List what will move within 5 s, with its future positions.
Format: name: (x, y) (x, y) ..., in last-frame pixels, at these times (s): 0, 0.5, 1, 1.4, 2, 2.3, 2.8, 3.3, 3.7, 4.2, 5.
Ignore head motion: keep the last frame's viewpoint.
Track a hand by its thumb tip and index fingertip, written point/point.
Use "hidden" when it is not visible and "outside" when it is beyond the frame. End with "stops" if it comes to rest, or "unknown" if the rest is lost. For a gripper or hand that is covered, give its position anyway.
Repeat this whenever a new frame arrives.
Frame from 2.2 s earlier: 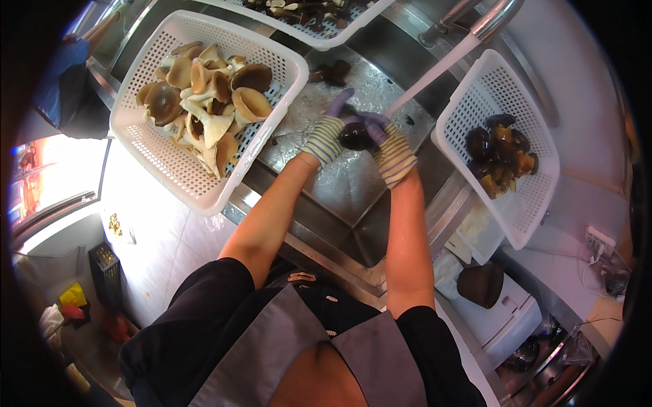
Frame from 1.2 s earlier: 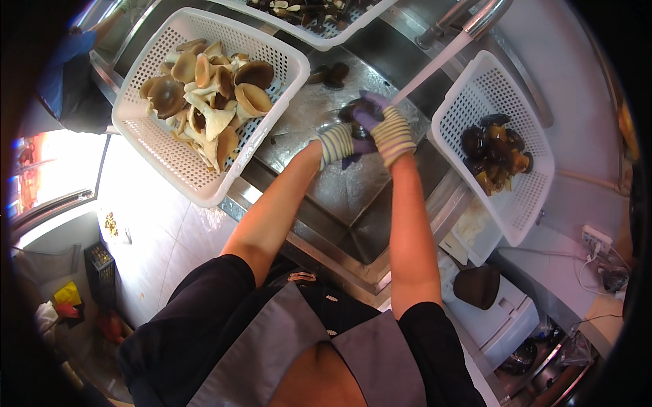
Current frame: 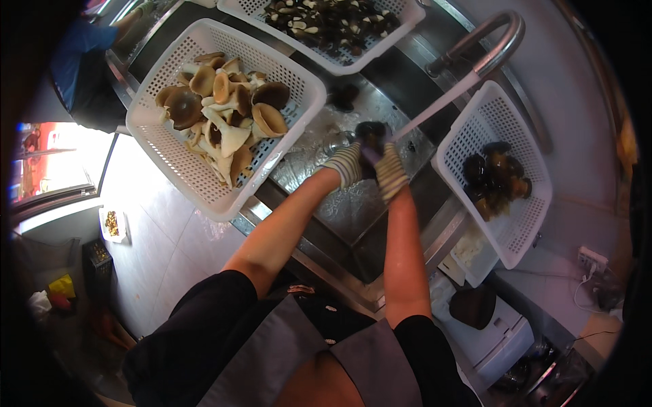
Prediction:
dark-capped mushroom with a thick yellow stem: (371, 138) (368, 161) (371, 147) (431, 149) (513, 173) (521, 193) stops
dark-capped mushroom with a yellow-brown stem: (346, 97) (346, 97) (346, 97) (346, 97) (346, 97) (347, 98) (376, 143) (357, 163) (368, 161) (378, 157) (352, 183)
left hand: (372, 149)/(374, 151) (369, 143)/(372, 135) (371, 127)/(369, 119) (389, 111)/(412, 129) (339, 118)/(324, 109) (351, 113)/(342, 105) (370, 154)/(373, 138) (352, 146)/(349, 141) (371, 169)/(370, 153) (366, 144)/(365, 145) (342, 148)/(342, 149)
right hand: (364, 147)/(377, 127) (377, 153)/(370, 146) (377, 136)/(381, 133) (436, 168)/(449, 154) (511, 173)/(520, 157) (510, 206)/(519, 191) (380, 161)/(387, 153) (360, 143)/(360, 139) (382, 142)/(376, 140) (395, 139)/(378, 138) (351, 163)/(342, 163)

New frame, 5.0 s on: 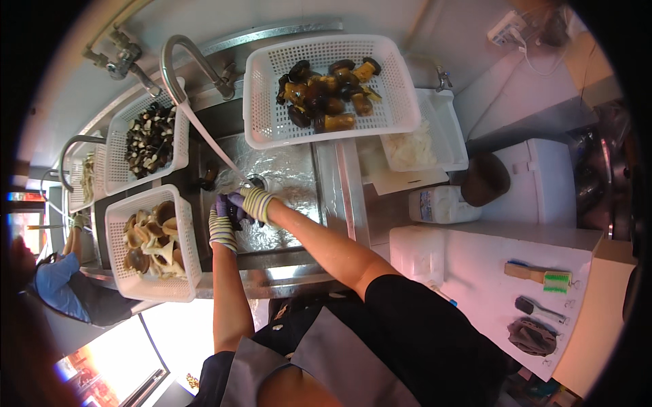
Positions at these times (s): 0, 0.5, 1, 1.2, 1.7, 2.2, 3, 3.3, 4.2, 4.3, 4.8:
dark-capped mushroom with a yellow-brown stem: (240, 208) (247, 219) (220, 209) (208, 193) (222, 157) (220, 160) (222, 173) (221, 165) (237, 169) (238, 171) (231, 172)
left hand: (224, 196)/(230, 195) (235, 190)/(253, 188) (227, 200)/(221, 180) (216, 183)/(206, 168) (231, 157)/(240, 153) (230, 162)/(234, 160) (232, 176)/(225, 171) (231, 174)/(222, 164) (237, 180)/(233, 176) (231, 176)/(229, 174) (223, 162)/(225, 162)
right hand: (232, 198)/(235, 203) (242, 199)/(243, 193) (232, 187)/(234, 178) (235, 162)/(229, 162) (233, 142)/(238, 146) (235, 159)/(231, 156) (221, 167)/(226, 163) (220, 164)/(226, 161) (236, 172)/(235, 164) (234, 170)/(232, 172) (238, 161)/(237, 164)

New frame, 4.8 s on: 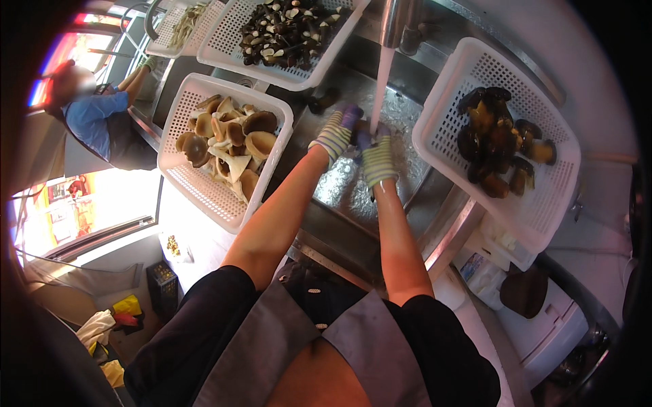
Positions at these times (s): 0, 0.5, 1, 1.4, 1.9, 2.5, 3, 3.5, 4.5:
dark-capped mushroom with a yellow-brown stem: (361, 130) (359, 124) (361, 130) (371, 123) (521, 119) (522, 132) stops
dark mushroom with a curved brown stem: (323, 101) (323, 101) (323, 101) (323, 101) (323, 101) (343, 126) (367, 135) (363, 138) (350, 142)
left hand: (358, 112)/(357, 109) (363, 119)/(359, 110) (350, 100)/(361, 110) (338, 85)/(376, 99) (340, 139)/(341, 131) (349, 131)/(341, 130) (373, 135)/(376, 127) (370, 152)/(369, 133) (359, 148)/(360, 134)
right hand: (375, 125)/(369, 123) (365, 124)/(361, 123) (372, 120)/(365, 121) (387, 135)/(392, 125) (524, 138)/(526, 126) (468, 244)/(474, 234) (361, 123)/(362, 132) (369, 127)/(374, 129) (357, 126)/(365, 119)

